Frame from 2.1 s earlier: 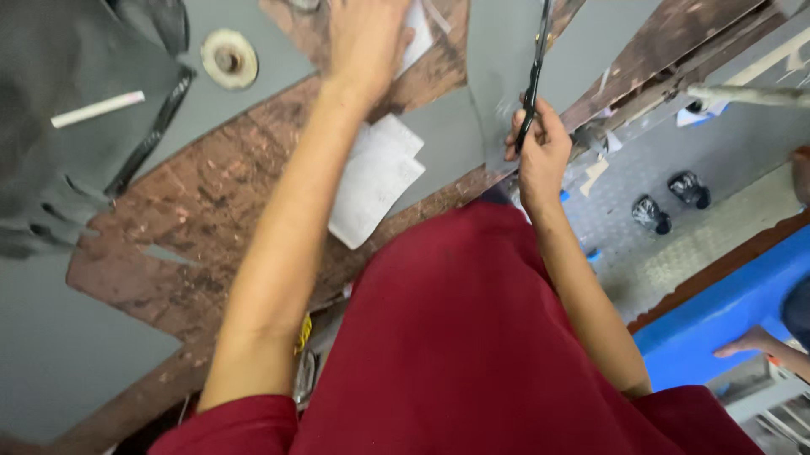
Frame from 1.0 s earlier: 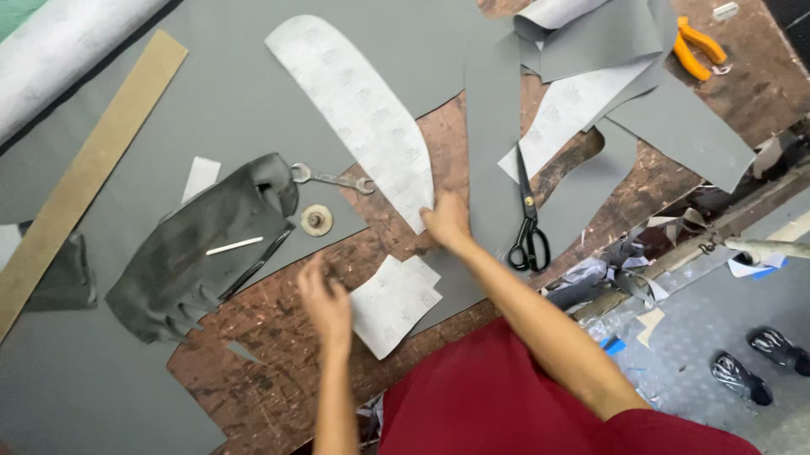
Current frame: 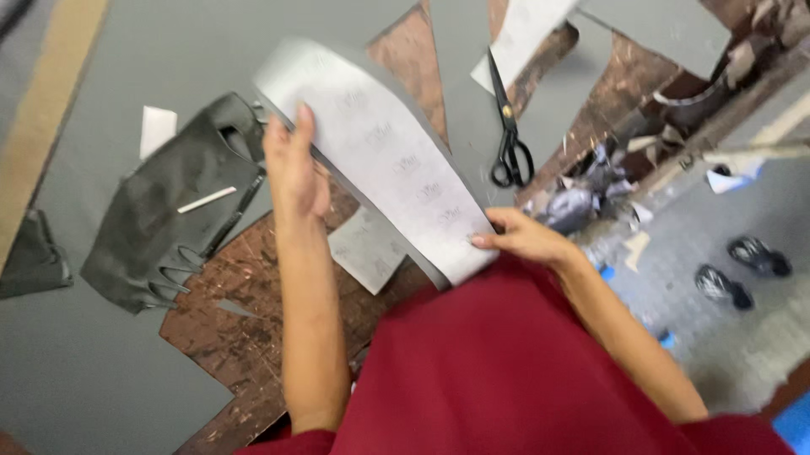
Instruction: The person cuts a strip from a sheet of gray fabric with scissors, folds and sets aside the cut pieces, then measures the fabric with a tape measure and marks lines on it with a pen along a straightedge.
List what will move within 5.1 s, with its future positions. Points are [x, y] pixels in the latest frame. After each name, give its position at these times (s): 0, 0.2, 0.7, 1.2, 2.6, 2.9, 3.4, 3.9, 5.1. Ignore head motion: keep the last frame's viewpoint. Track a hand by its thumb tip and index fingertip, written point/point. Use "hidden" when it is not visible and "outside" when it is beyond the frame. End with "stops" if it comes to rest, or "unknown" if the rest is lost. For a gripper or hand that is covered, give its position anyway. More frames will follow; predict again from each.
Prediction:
long gray fabric strip with white backing: [386, 158] [372, 136] [398, 143] [395, 142] [219, 278] [388, 230] [336, 245] [298, 246] [436, 94]
curved gray fabric strip: [466, 114] [466, 114] [466, 114] [466, 114] [473, 156] [468, 139] [433, 178] [434, 184] hidden
bunch of gray and white fabric pieces: [532, 32] [532, 32] [532, 32] [532, 32] [532, 32] [532, 32] [532, 32] [532, 32] outside
left hand: [308, 105]/[308, 88] [318, 112]/[307, 87] [373, 159]/[346, 148] [372, 134]/[366, 131] [178, 332]/[168, 337] [348, 252]/[340, 255] [338, 268]/[295, 251] [367, 247]/[283, 211] [422, 140]/[361, 95]
right hand: [476, 244]/[467, 235] [471, 220]/[459, 209] [493, 169]/[493, 160] [496, 120]/[500, 97] [481, 172]/[469, 152] [481, 149]/[478, 143] [349, 251]/[348, 240] [339, 199]/[331, 160] outside

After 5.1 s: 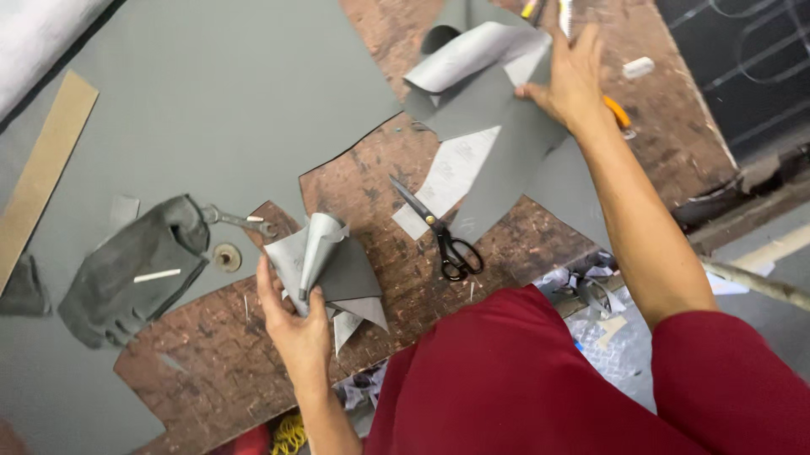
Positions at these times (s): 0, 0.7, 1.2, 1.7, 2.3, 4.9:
long gray fabric strip with white backing: [319, 268] [287, 252] [298, 281] [180, 353] [215, 409] hidden
bunch of gray and white fabric pieces: [487, 95] [386, 237] [348, 290] [251, 318] hidden hidden
left hand: [316, 289]/[258, 255] [293, 299]/[220, 264] [294, 310]/[237, 280] [209, 378]/[109, 408] [284, 387]/[178, 410] outside
right hand: [521, 89]/[556, 28] [317, 327]/[290, 296] [338, 191]/[331, 164] unknown

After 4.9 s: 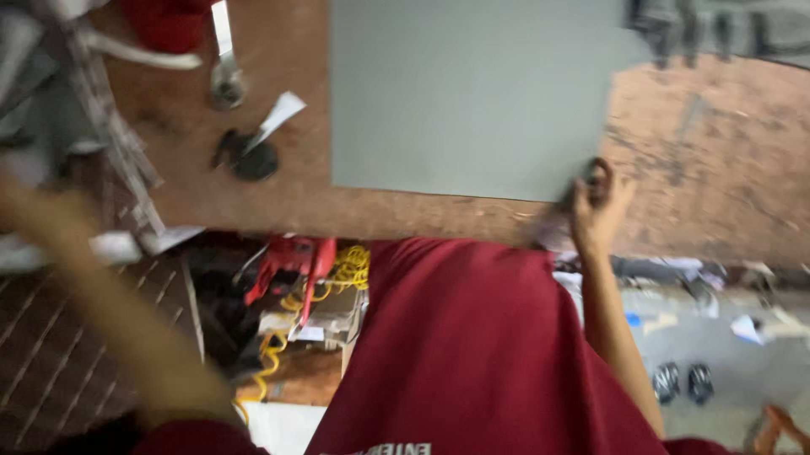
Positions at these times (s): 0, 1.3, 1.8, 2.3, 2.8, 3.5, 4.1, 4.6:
black tape measure: [595, 183] [621, 223] [644, 206] [663, 164] [641, 169] [702, 189] [657, 227] [678, 261]
white half-oval fabric piece: hidden hidden outside outside outside outside [488, 103] outside
dark gray hemmed leather panel: hidden outside outside outside outside outside [509, 135] [541, 170]
left hand: [97, 165]/[33, 144] [514, 127]/[520, 88] outside outside outside outside [480, 144]/[492, 86] outside
right hand: [579, 183]/[596, 160] [530, 219]/[550, 159] [563, 231]/[563, 179] [579, 201]/[586, 149] [579, 193]/[585, 146] [603, 208]/[609, 166] [567, 199]/[585, 177] [594, 223]/[615, 205]

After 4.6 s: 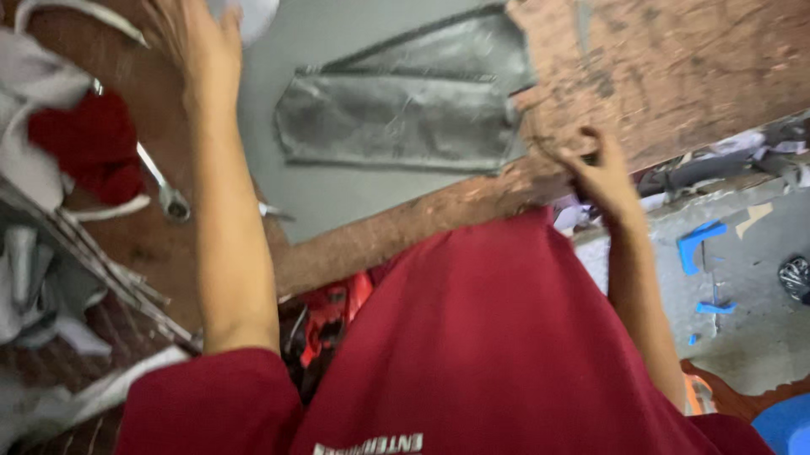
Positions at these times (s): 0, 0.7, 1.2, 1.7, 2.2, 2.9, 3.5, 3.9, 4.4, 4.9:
black tape measure: [586, 174] [454, 220] [441, 229] [430, 208] [432, 213] [434, 211] [436, 209] [439, 211] [439, 213] [493, 181]
left hand: [241, 17]/outside [463, 242]/[454, 187] [449, 226]/[435, 187] [447, 221]/[431, 188] [440, 225]/[432, 186] [444, 226]/[433, 190] [445, 225]/[435, 191] [448, 224]/[436, 190] [449, 224]/[438, 191] [511, 183]/[447, 160]
right hand: [553, 161]/[571, 133] [446, 219]/[446, 200] [457, 139]/[454, 137] unknown

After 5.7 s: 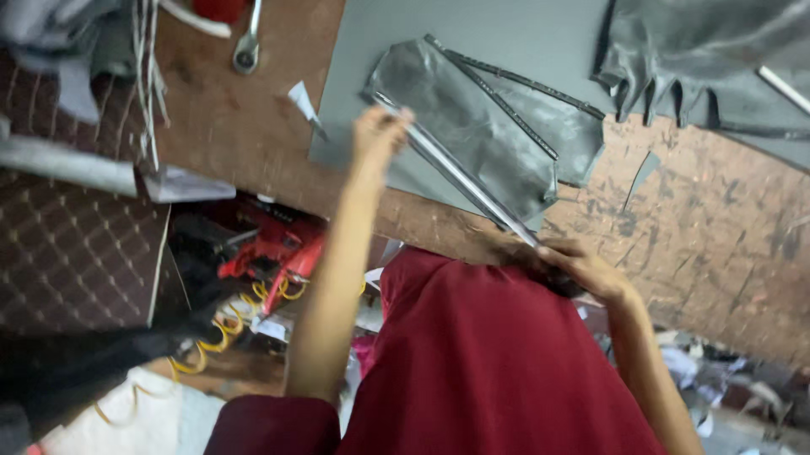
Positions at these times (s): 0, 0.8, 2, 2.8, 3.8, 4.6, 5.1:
black tape measure: [561, 276] [559, 262] [563, 273] [592, 310] [572, 341] [644, 215] [635, 223]
dark gray hemmed leather panel: [462, 129] [462, 129] [462, 129] [465, 154] hidden hidden hidden
left hand: [414, 108]/[405, 122] [363, 145]/[359, 147] [352, 139]/[344, 141] [371, 124]/[361, 114] unknown
right hand: [538, 249]/[537, 263] [549, 249]/[549, 246] [546, 248]/[559, 249] [571, 286]/[567, 292] [575, 313]/[565, 314] [613, 187]/[617, 183] [611, 197]/[608, 189]

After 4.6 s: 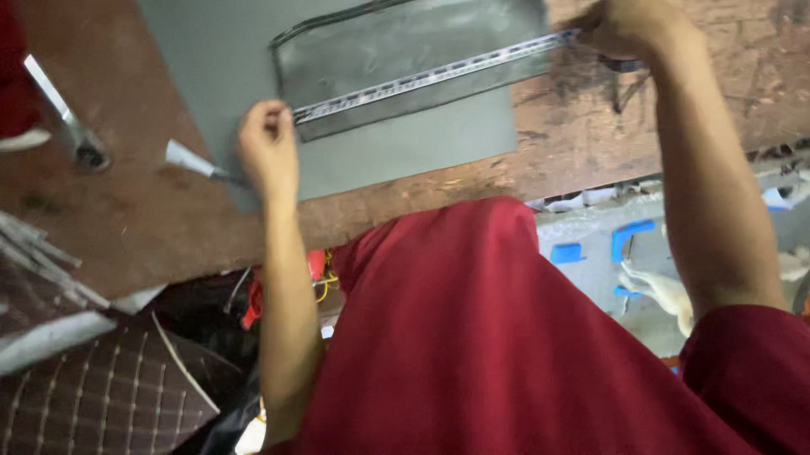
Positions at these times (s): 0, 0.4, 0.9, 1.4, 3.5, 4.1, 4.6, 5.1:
black tape measure: [618, 57] [610, 69] [613, 61] [616, 62] [475, 283] [505, 267] [517, 271] [471, 219]
dark gray leather panel with chalk marks: [408, 61] [408, 61] [408, 61] [408, 61] [408, 61] [419, 38] outside outside
left hand: [284, 113]/[281, 109] [279, 114]/[274, 116] [290, 122]/[279, 110] [291, 123]/[279, 109] [395, 8]/outside outside outside [434, 66]/[445, 65]
right hand: [567, 36]/[569, 26] [570, 48]/[561, 38] [570, 45]/[572, 35] [575, 43]/[577, 28] [460, 255]/[453, 261] [510, 240]/[500, 241] [522, 245]/[511, 248] [456, 186]/[451, 202]

